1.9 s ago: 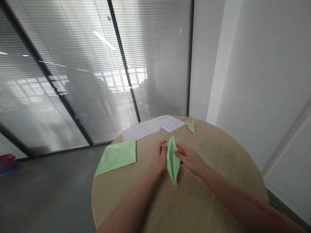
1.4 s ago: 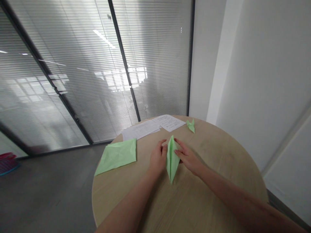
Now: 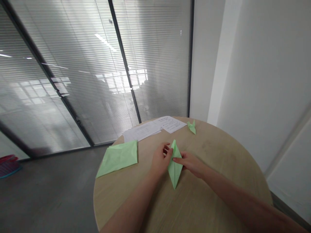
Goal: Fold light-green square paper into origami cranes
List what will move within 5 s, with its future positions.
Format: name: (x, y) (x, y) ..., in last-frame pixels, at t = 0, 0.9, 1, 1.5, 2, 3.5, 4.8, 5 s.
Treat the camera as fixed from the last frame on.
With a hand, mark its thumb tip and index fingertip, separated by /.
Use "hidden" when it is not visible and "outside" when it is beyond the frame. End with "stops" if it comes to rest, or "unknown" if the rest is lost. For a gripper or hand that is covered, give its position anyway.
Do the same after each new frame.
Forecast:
partly folded light-green origami paper: (175, 164) (176, 168) (176, 168) (176, 172) (181, 179) (175, 165) (172, 170) (170, 169)
left hand: (171, 149)/(171, 145) (171, 146)/(171, 147) (174, 149)/(174, 153) (170, 146)/(173, 150) (167, 150)/(170, 152) (172, 148)/(174, 143) (169, 145)/(169, 148) (168, 145)/(168, 147)

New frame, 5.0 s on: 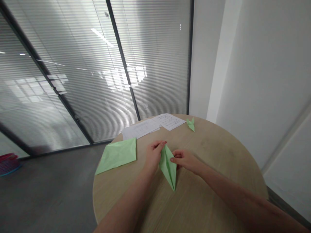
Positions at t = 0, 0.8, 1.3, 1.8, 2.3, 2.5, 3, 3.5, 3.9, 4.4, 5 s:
partly folded light-green origami paper: (169, 166) (174, 153) (171, 151) (173, 152) (176, 149) (175, 148) (175, 150) (175, 150) (177, 149) (175, 149) (174, 147)
left hand: (167, 142)/(167, 144) (175, 149)/(175, 150) (171, 146)/(172, 147) (174, 149)/(174, 149) (171, 146)/(167, 144) (171, 148)/(169, 148) (170, 147)/(167, 151) (172, 148)/(169, 157) (173, 149)/(174, 154) (172, 149)/(166, 151) (170, 148)/(174, 148)
right hand: (168, 160)/(171, 161) (174, 149)/(174, 148) (177, 147)/(176, 146) (175, 151)/(178, 149) (177, 148)/(177, 142) (176, 148)/(176, 145) (174, 149)/(176, 149) (174, 149)/(177, 149) (176, 147)/(178, 147) (174, 149)/(173, 149) (173, 150)/(171, 150)

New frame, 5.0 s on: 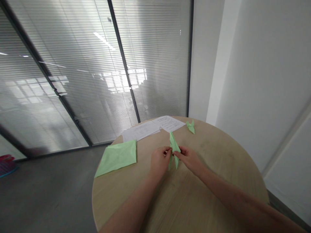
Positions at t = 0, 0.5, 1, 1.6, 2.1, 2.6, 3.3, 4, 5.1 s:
partly folded light-green origami paper: (174, 150) (173, 148) (174, 149) (173, 150) (172, 149) (173, 152) (171, 150) (172, 153) (173, 157)
right hand: (173, 152)/(172, 152) (176, 151)/(173, 148) (176, 150)/(172, 148) (177, 153)/(172, 150) (177, 151)/(176, 147) (176, 150)/(174, 151) (173, 153)/(174, 158) stops

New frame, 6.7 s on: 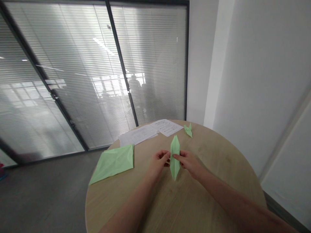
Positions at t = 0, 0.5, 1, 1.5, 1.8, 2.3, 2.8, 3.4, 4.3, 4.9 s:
left hand: (172, 153)/(170, 156) (174, 154)/(171, 158) (170, 153)/(165, 151) (170, 154)/(166, 154) (172, 155)/(169, 156) (169, 152)/(168, 155) (170, 152)/(169, 154) (172, 153)/(170, 153) (174, 155)/(169, 160) (174, 155)/(169, 160)
right hand: (172, 155)/(171, 157) (171, 155)/(170, 160) (172, 154)/(170, 161) (172, 154)/(170, 157) (171, 155)/(173, 160) (170, 157)/(174, 162) (172, 155)/(172, 160) (174, 151)/(172, 156) (174, 154)/(176, 152) (174, 155)/(175, 156)

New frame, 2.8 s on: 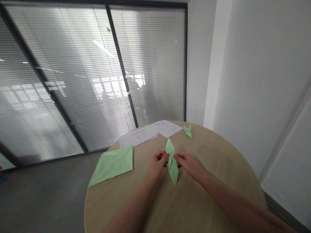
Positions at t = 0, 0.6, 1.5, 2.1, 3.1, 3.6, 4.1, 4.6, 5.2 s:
right hand: (172, 156)/(172, 162) (174, 152)/(172, 157) (174, 155)/(176, 153) (173, 156)/(175, 157) (171, 158)/(171, 158) (172, 157)/(174, 157) (171, 158)/(172, 157) stops

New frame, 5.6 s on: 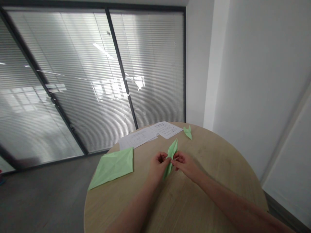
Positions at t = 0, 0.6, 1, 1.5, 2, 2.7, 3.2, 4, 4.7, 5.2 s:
partly folded light-green origami paper: (171, 159) (171, 158) (171, 159) (173, 162) (172, 167) (173, 171) (176, 181) (176, 179) (178, 161) (177, 163)
left hand: (172, 157)/(167, 158) (170, 155)/(166, 155) (170, 155)/(167, 155) (173, 158)/(171, 162) (172, 158)/(170, 162) (171, 157)/(170, 163) (168, 153)/(167, 159) (169, 155)/(167, 161) (170, 157)/(168, 154) (172, 163)/(176, 160)
right hand: (170, 161)/(173, 160) (171, 159)/(174, 159) (171, 159)/(174, 156) (172, 158)/(172, 161) (170, 162)/(169, 165) (169, 166)/(170, 171) (170, 174)/(175, 178) (168, 174)/(176, 178) (176, 153)/(175, 158) (176, 153)/(175, 157)

